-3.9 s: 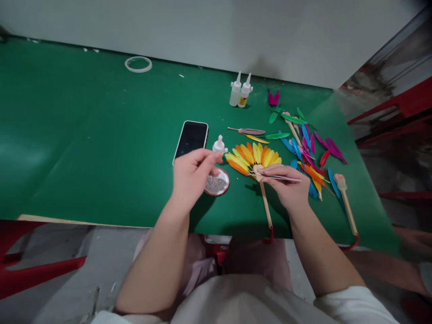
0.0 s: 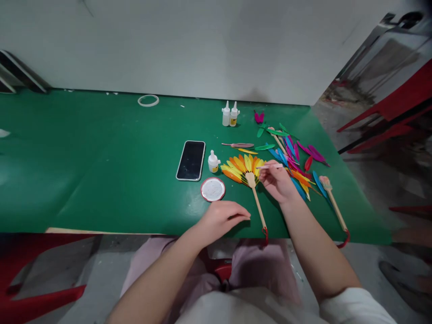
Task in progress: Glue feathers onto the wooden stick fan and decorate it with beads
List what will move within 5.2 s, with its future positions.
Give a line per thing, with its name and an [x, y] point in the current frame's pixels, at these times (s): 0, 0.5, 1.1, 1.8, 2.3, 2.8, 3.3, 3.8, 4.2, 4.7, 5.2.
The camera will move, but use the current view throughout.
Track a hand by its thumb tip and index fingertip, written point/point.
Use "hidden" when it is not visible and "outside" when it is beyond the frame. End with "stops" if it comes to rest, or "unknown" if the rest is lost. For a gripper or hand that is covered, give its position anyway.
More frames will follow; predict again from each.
pink tweezers: [270, 167] [262, 169] [261, 172] [260, 170] [260, 173] [249, 187] [246, 187] [245, 187] [245, 188] [245, 187] [260, 169]
white glue bottle with yellow label: [213, 162] [213, 162] [213, 162] [213, 162] [213, 162] [205, 150] [205, 151] [207, 151] [208, 151] [208, 151] [214, 155]
left hand: [250, 218]/[251, 219] [174, 182]/[173, 183] [174, 173]/[174, 172] [209, 167]/[187, 131] [216, 167]/[205, 138] [213, 157]/[210, 148] [215, 155]/[209, 148] [217, 157]/[210, 149] [217, 157]/[210, 151] [217, 157]/[211, 150] [223, 161]/[217, 155]
right hand: [269, 166]/[267, 166] [252, 172]/[252, 167] [248, 175]/[248, 169] [250, 171]/[247, 170] [246, 176]/[246, 172] [240, 189]/[235, 185] [238, 189]/[233, 185] [237, 189]/[232, 186] [237, 189]/[233, 186] [237, 188]/[233, 186] [253, 167]/[251, 166]

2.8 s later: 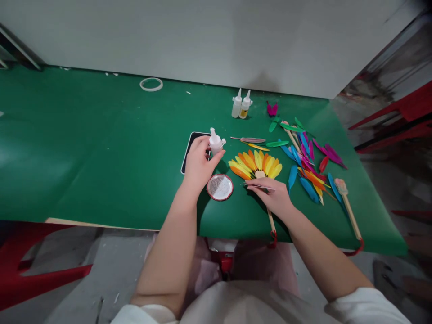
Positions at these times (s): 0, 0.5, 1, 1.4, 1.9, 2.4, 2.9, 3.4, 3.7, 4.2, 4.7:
pink tweezers: [260, 187] [257, 187] [255, 187] [255, 188] [255, 187] [276, 169] [298, 153] [298, 161] stops
white glue bottle with yellow label: [215, 144] [216, 145] [217, 146] [218, 146] [219, 145] [225, 151] [237, 163] [237, 166] [240, 166] stops
left hand: [223, 152]/[219, 142] [226, 151]/[218, 142] [227, 152]/[220, 144] [227, 153]/[220, 145] [227, 153]/[220, 144] [234, 158]/[227, 151] [241, 168]/[239, 161] [247, 173]/[235, 162] [242, 173]/[238, 169] [245, 175]/[240, 164] [246, 176]/[240, 165]
right hand: [250, 188]/[245, 184] [248, 188]/[242, 184] [246, 188]/[241, 184] [246, 188]/[241, 185] [246, 188]/[242, 184] [268, 167]/[266, 165] [281, 150]/[284, 145] [279, 157]/[281, 151] stops

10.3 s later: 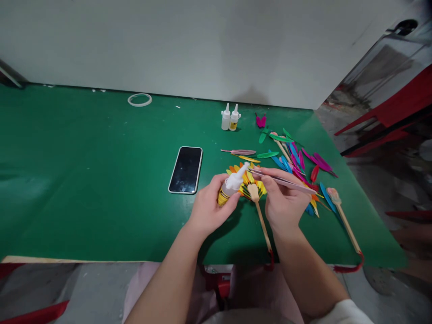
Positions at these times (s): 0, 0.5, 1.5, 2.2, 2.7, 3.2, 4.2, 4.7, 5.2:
pink tweezers: [283, 182] [283, 181] [284, 182] [288, 181] [288, 180] [290, 181] [289, 177] [335, 167] [299, 175]
white glue bottle with yellow label: [232, 184] [231, 185] [231, 185] [232, 186] [230, 187] [228, 184] [227, 184] [210, 150] [211, 155]
left hand: [237, 195]/[231, 180] [237, 194]/[231, 180] [237, 195]/[231, 179] [237, 195]/[232, 181] [236, 197]/[231, 181] [232, 193]/[228, 181] [229, 192]/[227, 180] [219, 157]/[209, 147] [219, 161]/[209, 152]
right hand: [262, 177]/[265, 169] [262, 176]/[264, 169] [264, 175]/[265, 170] [268, 173]/[269, 168] [269, 171]/[271, 167] [270, 172]/[271, 168] [268, 170]/[268, 167] [314, 159]/[314, 157] [285, 175]/[282, 176]

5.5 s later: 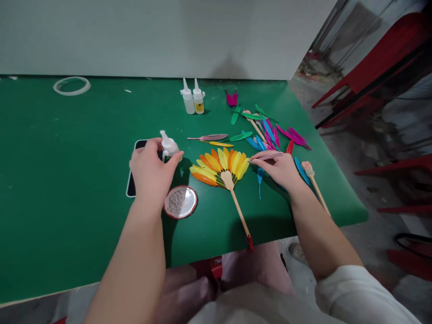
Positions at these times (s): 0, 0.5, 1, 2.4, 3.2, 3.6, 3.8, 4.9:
pink tweezers: [267, 157] [264, 159] [263, 159] [261, 160] [261, 160] [260, 160] [259, 160] [289, 150]
left hand: [183, 152]/[168, 144] [180, 153]/[165, 144] [180, 154]/[167, 145] [184, 158]/[164, 137] [240, 173]/[241, 168] stops
right hand: [253, 160]/[251, 161] [250, 163]/[247, 165] [250, 164]/[247, 165] [248, 165]/[246, 165] [248, 166]/[245, 166] [248, 166]/[245, 166] [247, 166]/[245, 166] [278, 152]/[271, 151]

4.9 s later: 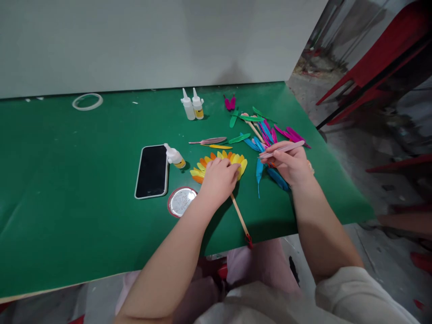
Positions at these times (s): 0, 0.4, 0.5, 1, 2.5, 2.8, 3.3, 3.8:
pink tweezers: [281, 149] [279, 150] [277, 152] [249, 153] [238, 165] [233, 163] stops
left hand: [238, 172]/[240, 167] [231, 164]/[230, 161] [227, 163]/[224, 163] [210, 171]/[216, 177] [211, 172]/[213, 174] [205, 171]/[209, 173] [206, 173]/[212, 168] [216, 179]/[218, 179]
right hand: [271, 152]/[266, 151] [270, 152]/[266, 150] [268, 153]/[264, 151] [236, 161]/[234, 154] [225, 174]/[223, 166] [229, 167]/[228, 161] [237, 160]/[235, 156] [235, 159]/[233, 161]

